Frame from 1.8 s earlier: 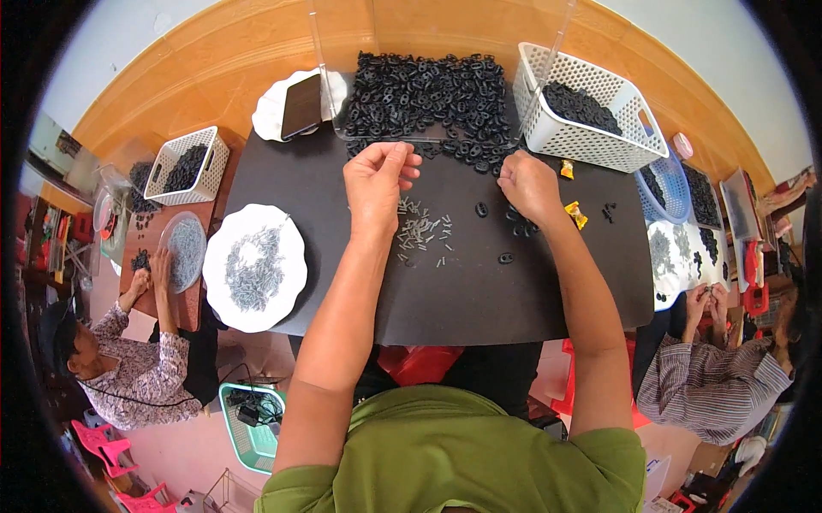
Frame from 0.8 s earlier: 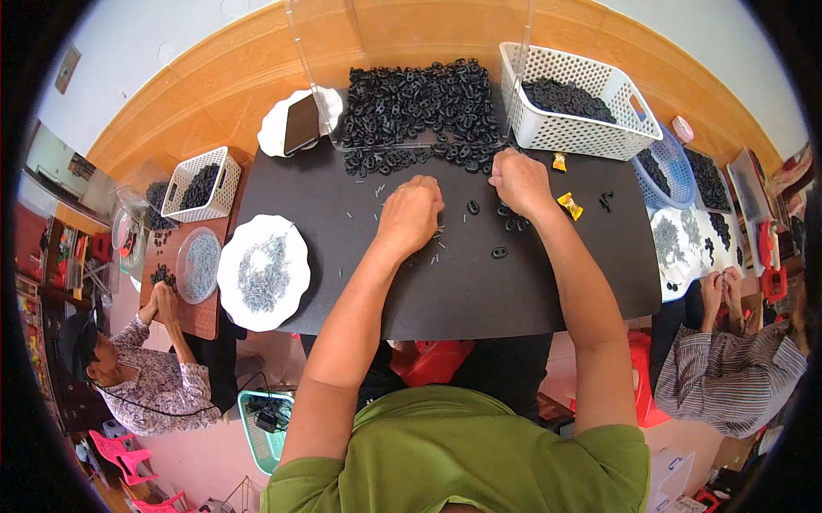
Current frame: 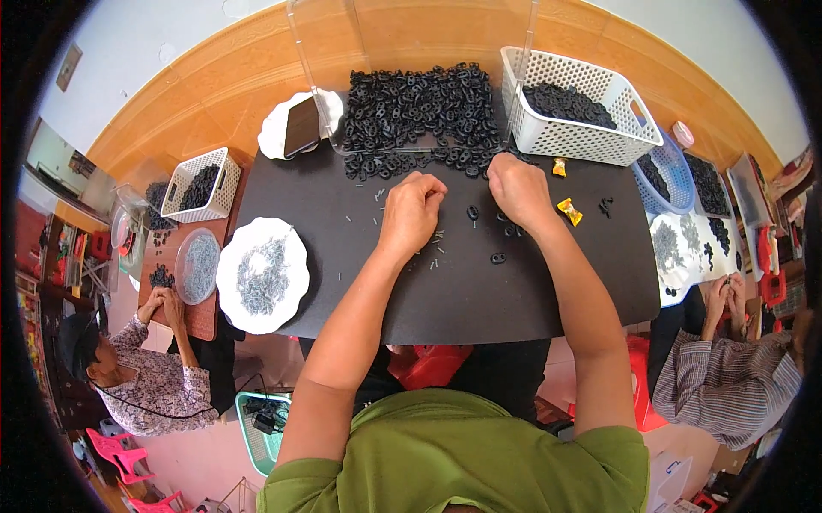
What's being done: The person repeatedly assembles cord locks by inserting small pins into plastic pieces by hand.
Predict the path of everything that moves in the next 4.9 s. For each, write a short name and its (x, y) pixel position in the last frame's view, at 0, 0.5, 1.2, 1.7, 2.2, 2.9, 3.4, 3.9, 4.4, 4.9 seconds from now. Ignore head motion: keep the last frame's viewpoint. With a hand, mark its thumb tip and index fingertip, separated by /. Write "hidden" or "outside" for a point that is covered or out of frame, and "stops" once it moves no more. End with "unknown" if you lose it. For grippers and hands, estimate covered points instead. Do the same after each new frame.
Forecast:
black oval cord lock body: (473, 213) (473, 213) (473, 213) (471, 214) (469, 215) (461, 194) (473, 194) (472, 198) (471, 194) (461, 192)
small metal spring pin: hidden hidden (458, 191) (458, 189) (474, 177) (473, 185) hidden hidden hidden hidden
left hand: (438, 196)/(441, 190) (454, 195)/(459, 190) (458, 194)/(460, 195) (446, 184)/(453, 185) (463, 209)/(464, 199) (463, 204)/(462, 193) (467, 203)/(471, 191) (464, 196)/(470, 197) (461, 192)/(469, 196) (454, 190)/(462, 194)
right hand: (493, 178)/(500, 175) (481, 180)/(479, 173) (467, 189)/(470, 191) (463, 189)/(468, 194) (480, 174)/(484, 178) (483, 182)/(489, 184) (486, 190)/(494, 189) (483, 194)/(492, 194) (475, 203)/(474, 182) (461, 205)/(463, 185)

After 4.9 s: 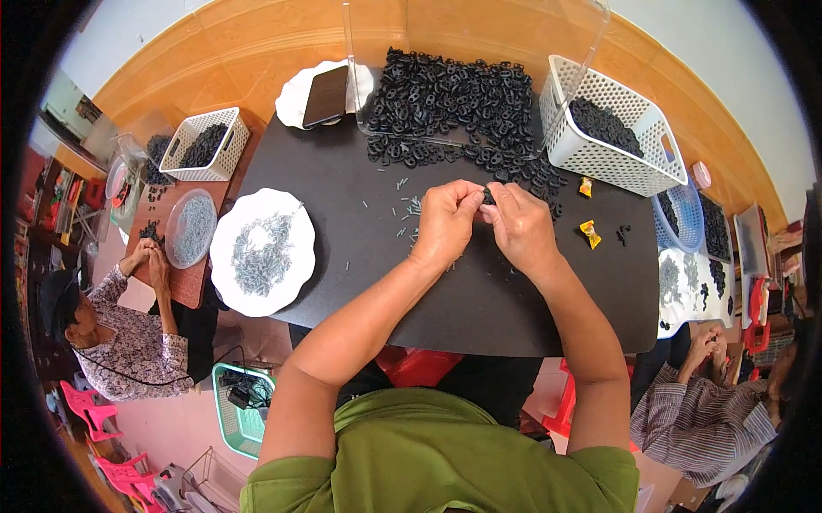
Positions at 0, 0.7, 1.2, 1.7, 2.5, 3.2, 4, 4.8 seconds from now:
black oval cord lock body: hidden hidden (520, 224) (501, 218) stops
left hand: (482, 193)/(489, 198) (463, 169)/(470, 168) (472, 179)/(475, 182) (467, 178)/(468, 182) (469, 179)/(468, 182) (478, 193)/(478, 179) (494, 231)/(498, 225) (489, 228)/(491, 223)
right hand: (486, 209)/(493, 189) (613, 133)/(621, 115) (527, 227)/(526, 217) (541, 204)/(541, 194) (508, 201)/(519, 196) (498, 191)/(496, 184) (537, 196)/(533, 191) (531, 194)/(527, 187)

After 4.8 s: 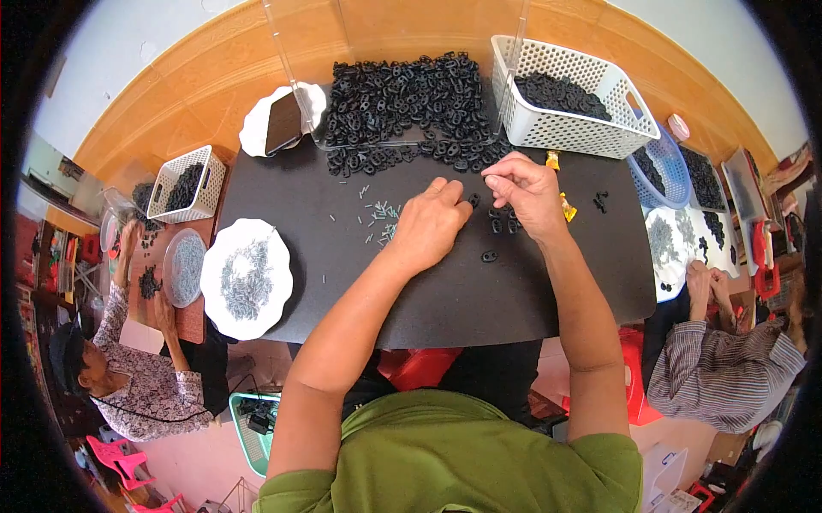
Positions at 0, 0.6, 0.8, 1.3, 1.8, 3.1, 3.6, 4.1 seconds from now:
black oval cord lock body: (431, 209) (431, 209) (431, 209) (431, 209) hidden (458, 199) (468, 202) (465, 197)
left hand: (457, 220)/(458, 214) (463, 201)/(465, 196) (465, 198)/(467, 198) (463, 193)/(467, 197) (462, 196)/(463, 203) (451, 205)/(453, 195) (462, 208)/(461, 183) (463, 203)/(458, 174)
right hand: (491, 178)/(487, 173) (483, 186)/(483, 186) (477, 191)/(477, 192) (476, 192)/(477, 194) (470, 196)/(476, 200) (481, 186)/(482, 183) (483, 187)/(476, 180) (478, 193)/(475, 186)

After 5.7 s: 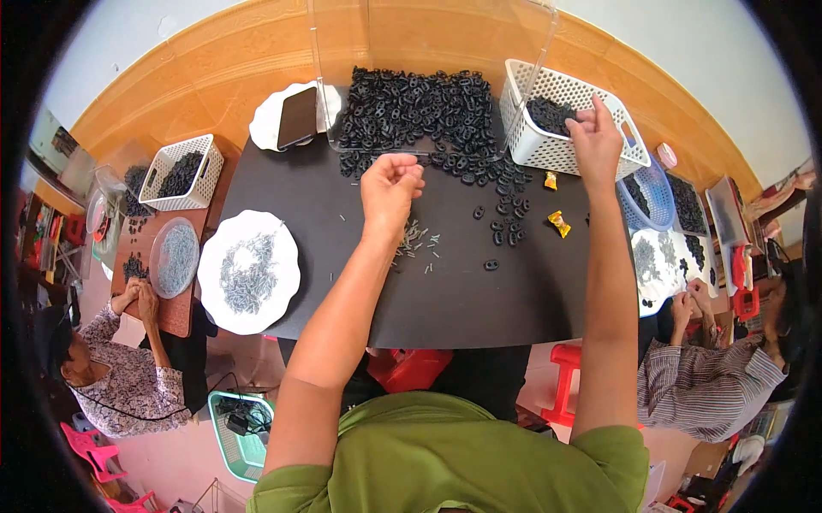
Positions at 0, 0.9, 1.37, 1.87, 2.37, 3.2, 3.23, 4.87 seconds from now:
black oval cord lock body: hidden (463, 191) (458, 195) (457, 195) (457, 237) stops
left hand: (420, 168)/(415, 162) (409, 166)/(408, 163) (455, 200)/(453, 199) (454, 198)/(453, 202) (442, 194)/(437, 192) (432, 232)/(432, 232) (431, 230)/(431, 231) (436, 232)/(438, 226)
right hand: (570, 124)/(585, 102) (468, 198)/(465, 183) (465, 205)/(463, 189) (482, 196)/(476, 182) (479, 198)/(474, 185) (485, 186)/(487, 185) (485, 187)/(487, 186) (473, 198)/(477, 196)

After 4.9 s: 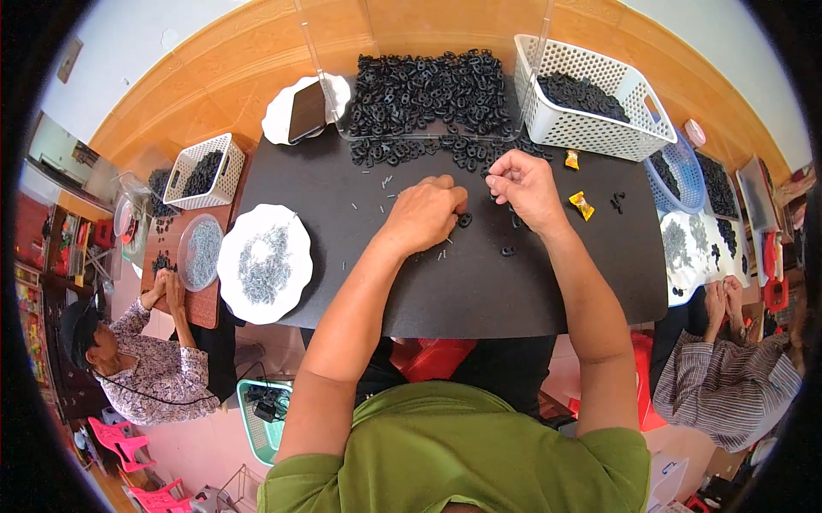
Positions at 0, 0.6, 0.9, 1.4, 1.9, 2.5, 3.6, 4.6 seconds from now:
left hand: (451, 216)/(453, 210) (450, 192)/(451, 187) (451, 191)/(453, 185) (456, 189)/(456, 182) (458, 192)/(454, 190) (458, 186)/(455, 186) (463, 186)/(463, 186) (471, 237)/(467, 216)
right hand: (488, 179)/(491, 178) (488, 180)/(491, 176) (478, 186)/(481, 182) (470, 193)/(471, 192) (470, 191)/(471, 193) (473, 182)/(470, 176) (472, 186)/(472, 180) (502, 162)/(504, 158)

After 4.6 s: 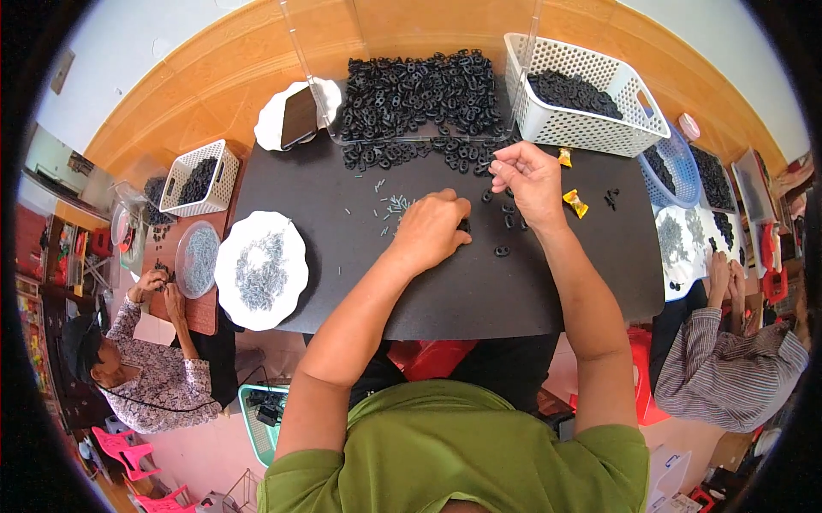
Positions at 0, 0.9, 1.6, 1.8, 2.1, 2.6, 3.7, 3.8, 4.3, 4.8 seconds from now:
black oval cord lock body: (465, 227) (469, 194) (472, 185) (472, 185) (470, 180) (464, 182) (477, 183) (477, 184) stops
left hand: (466, 237)/(461, 217) (463, 192)/(471, 189) (464, 187)/(464, 182) (469, 196)/(468, 194) (469, 195)/(465, 199) (465, 187)/(473, 189) (470, 188)/(478, 190) (469, 188)/(475, 188) (465, 184)/(475, 190) (469, 190)/(478, 196)
right hand: (494, 163)/(496, 158) (486, 177)/(484, 170) (490, 172)/(486, 165) (490, 171)/(487, 164) (479, 179)/(477, 172) (489, 171)/(487, 166) (486, 178)/(486, 175) stops

